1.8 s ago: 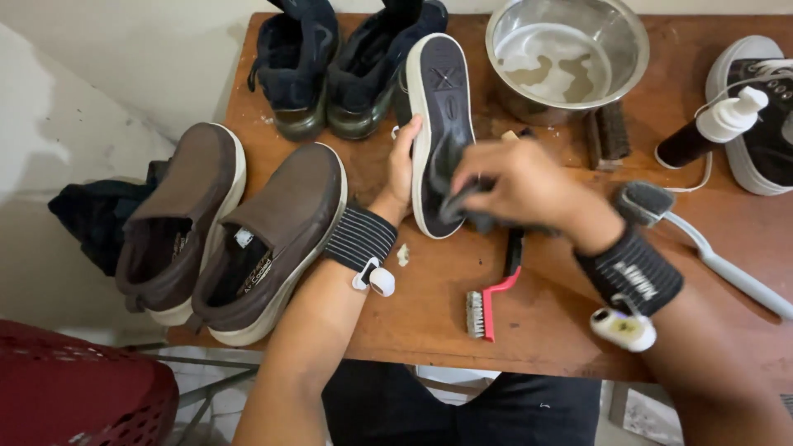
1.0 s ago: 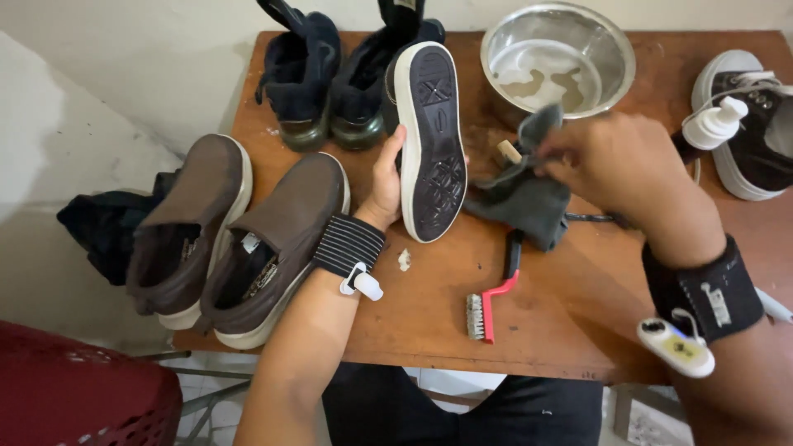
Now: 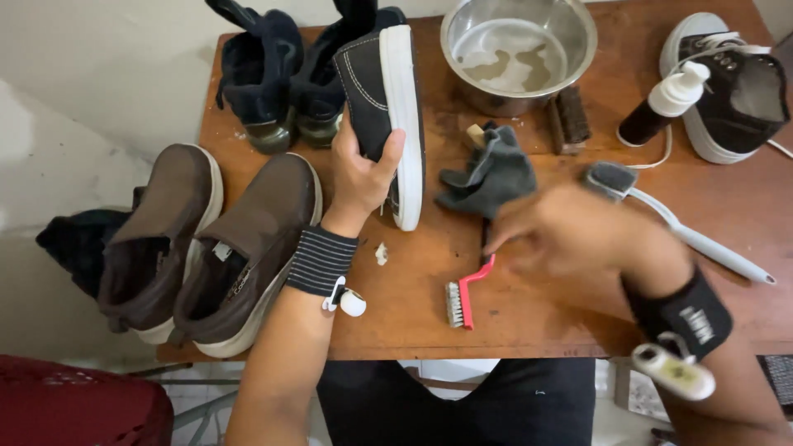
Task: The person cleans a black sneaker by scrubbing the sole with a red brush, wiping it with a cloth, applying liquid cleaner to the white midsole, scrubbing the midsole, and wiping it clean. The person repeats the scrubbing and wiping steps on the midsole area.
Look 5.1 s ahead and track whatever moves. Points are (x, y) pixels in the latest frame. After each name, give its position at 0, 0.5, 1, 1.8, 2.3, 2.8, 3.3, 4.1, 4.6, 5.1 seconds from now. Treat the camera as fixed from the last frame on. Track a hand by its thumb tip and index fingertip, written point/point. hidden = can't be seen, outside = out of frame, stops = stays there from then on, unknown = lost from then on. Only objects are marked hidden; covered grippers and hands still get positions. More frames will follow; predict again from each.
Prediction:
gray cloth: (489, 176) (489, 176) (489, 176) (489, 176) (489, 176) (489, 176) (489, 176) (489, 176) (489, 176) (503, 187)
red and black scrub brush: (475, 275) (463, 287) (548, 48) (547, 50) (545, 52) (538, 61) (545, 40) (575, 16) (567, 101) (562, 156)
left hand: (398, 130)/(370, 87) (393, 123)/(364, 88) (386, 126)/(365, 93) (384, 126)/(363, 96) (383, 126)/(365, 95) (384, 126)/(366, 98) (386, 127)/(369, 98) (389, 127)/(371, 98) (389, 128)/(373, 101) (382, 125)/(369, 101)
right hand: (511, 262)/(495, 251) (470, 292)/(466, 285) (556, 48)/(557, 50) (554, 40)/(564, 47) (553, 37)/(564, 54) (541, 47)/(552, 50) (557, 26)/(567, 39) (600, 10)/(580, 27) (574, 94)/(565, 107) (553, 178)/(547, 176)

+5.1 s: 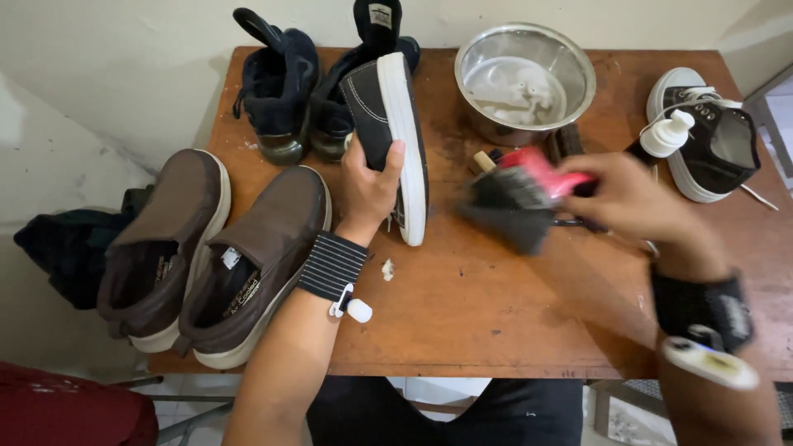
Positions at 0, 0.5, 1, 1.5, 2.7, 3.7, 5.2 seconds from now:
black sneaker with white midsole: (392, 140) (392, 140) (395, 138) (404, 139) (420, 188) (426, 190) (458, 156)
gray cloth: (508, 208) (552, 301) (504, 294) stops
red and black scrub brush: (560, 183) (565, 179) (530, 256) (528, 276) stops
cleaner bottle with white pump: (657, 141) (657, 141) (657, 141) (657, 141) (666, 141) (577, 166) (526, 129)
left hand: (400, 143)/(386, 120) (398, 141)/(384, 117) (397, 138)/(379, 112) (394, 130)/(394, 106) (409, 150)/(388, 176) (414, 147)/(417, 154) (413, 136)/(390, 169)
right hand: (554, 203)/(548, 201) (547, 218)/(530, 201) (546, 264)/(529, 250) (553, 276)/(539, 241) (646, 143)/(698, 111) (552, 176)/(582, 131) (474, 174)/(534, 44)

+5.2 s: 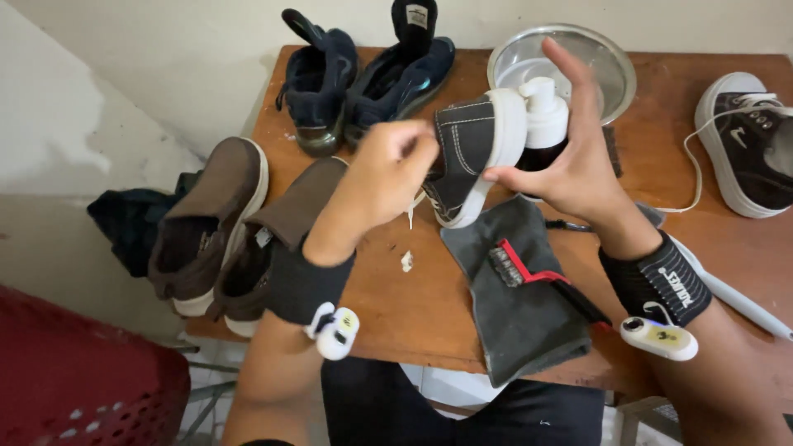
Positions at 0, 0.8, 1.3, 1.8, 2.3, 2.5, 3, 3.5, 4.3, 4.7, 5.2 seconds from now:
black sneaker with white midsole: (473, 154) (459, 156) (470, 148) (461, 183) (461, 197) (459, 196) (459, 195) (457, 195) (455, 199) stops
cleaner bottle with white pump: (541, 130) (529, 147) (534, 135) (521, 180) (507, 194) (502, 203) (527, 179) (523, 186) (569, 157) (681, 117) (661, 137)
left hand: (432, 133)/(408, 163) (419, 177)/(449, 152) (454, 160)/(462, 152) (446, 156)/(460, 154) (450, 163)/(446, 196) (449, 160)/(446, 194) (450, 161)/(446, 196) (446, 159)/(445, 194) (441, 163)/(451, 180) (450, 170)/(461, 166) (450, 172)/(460, 168)
right hand: (489, 172)/(553, 47) (482, 179)/(528, 61) (497, 129)/(537, 59) (502, 194)/(493, 153) (501, 204)/(476, 175) (494, 210)/(470, 186) (520, 185)/(501, 152) (515, 191)/(494, 168) (547, 185)/(588, 100) (662, 125)/(725, 58) (646, 143)/(708, 75)

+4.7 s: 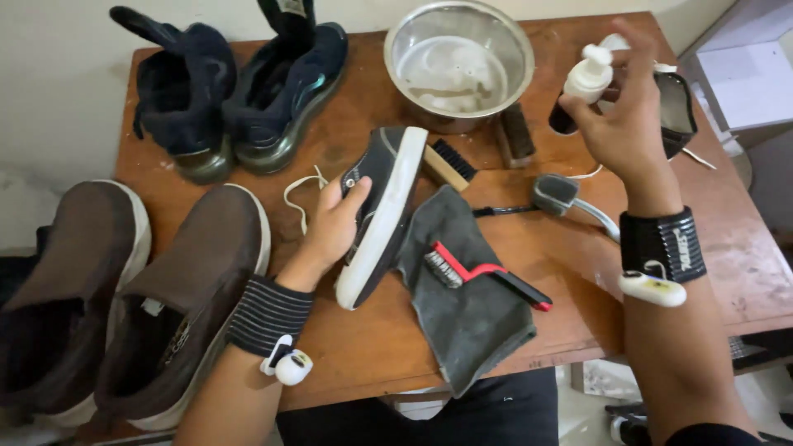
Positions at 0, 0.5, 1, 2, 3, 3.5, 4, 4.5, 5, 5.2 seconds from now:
black sneaker with white midsole: (382, 211) (380, 212) (375, 228) (390, 244) (383, 255) (386, 239) (388, 246) (386, 243) (389, 244) (390, 249)
red and black scrub brush: (484, 269) (484, 269) (484, 269) (458, 176) (434, 213) (455, 157) (444, 196) (452, 174) (454, 167) (437, 210)
cleaner bottle with white pump: (582, 89) (566, 108) (560, 106) stops
left hand: (366, 178)/(378, 170) (367, 181)/(377, 172) (368, 187)/(378, 187) (376, 197)/(367, 228) (377, 206)/(388, 228) (373, 195)/(365, 229) (377, 197)/(380, 239) (379, 198)/(369, 235) (381, 202)/(372, 237) (386, 203)/(377, 238)
right hand: (566, 99)/(614, 27) (554, 117)/(600, 44) (506, 232)/(500, 217) (417, 185)/(461, 180) (387, 184)/(447, 191) (409, 148)/(457, 171) (410, 179)/(445, 199) (418, 156)/(453, 185) (430, 161)/(461, 162) (403, 182)/(447, 203)

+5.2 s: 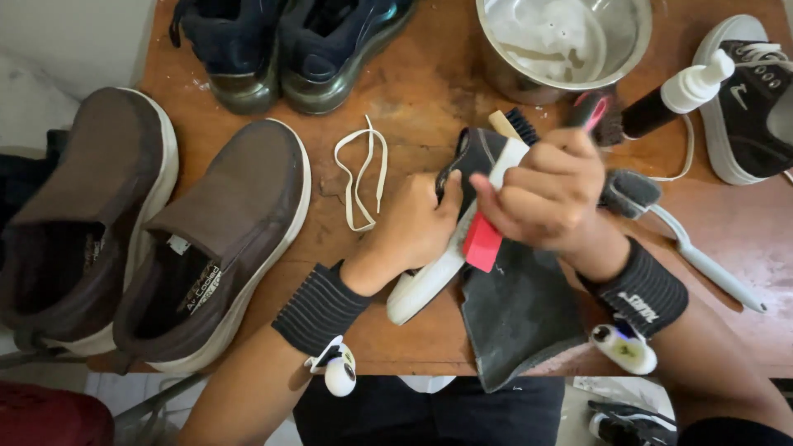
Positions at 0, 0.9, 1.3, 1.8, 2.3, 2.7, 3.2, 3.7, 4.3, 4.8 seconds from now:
red and black scrub brush: (520, 196) (565, 133) (523, 189) (572, 117) (521, 181) (544, 160) (577, 132) (521, 188) (526, 194) (568, 123)
right hand: (493, 157)/(533, 189) (521, 106)/(565, 147) (509, 144)/(536, 192) (551, 90)/(565, 144) (527, 141)/(524, 182) (529, 128)/(538, 174) (568, 110)/(574, 157) (489, 151)/(528, 190) (504, 152)/(526, 192) (557, 107)/(560, 146)

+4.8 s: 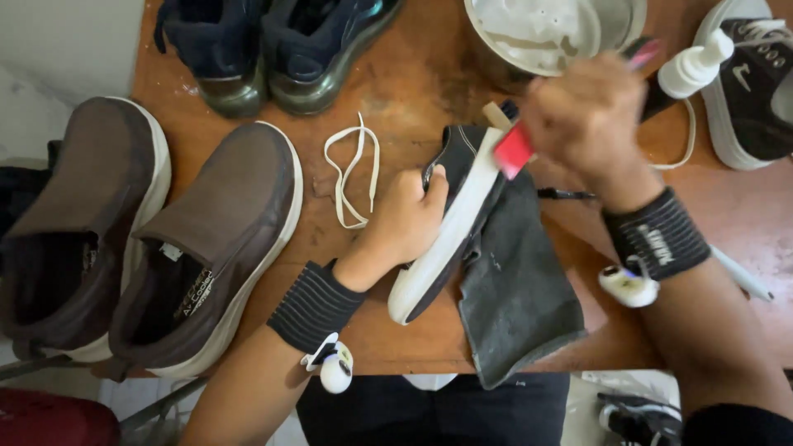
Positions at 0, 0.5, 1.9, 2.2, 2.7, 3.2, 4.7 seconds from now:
red and black scrub brush: (560, 114) (518, 168) (582, 102) (589, 106) (597, 109) (545, 184) (596, 118)
left hand: (441, 170)/(427, 207) (443, 172)/(430, 207) (468, 135)/(479, 162) (477, 174)/(484, 169) (473, 176)/(468, 187) (454, 170)/(454, 195) (450, 167)/(421, 199)
right hand: (548, 98)/(552, 139) (520, 124)/(521, 166) (550, 75)/(566, 110) (553, 78)/(568, 110) (553, 91)/(573, 110) (503, 158)/(538, 188) (586, 90)/(587, 148)

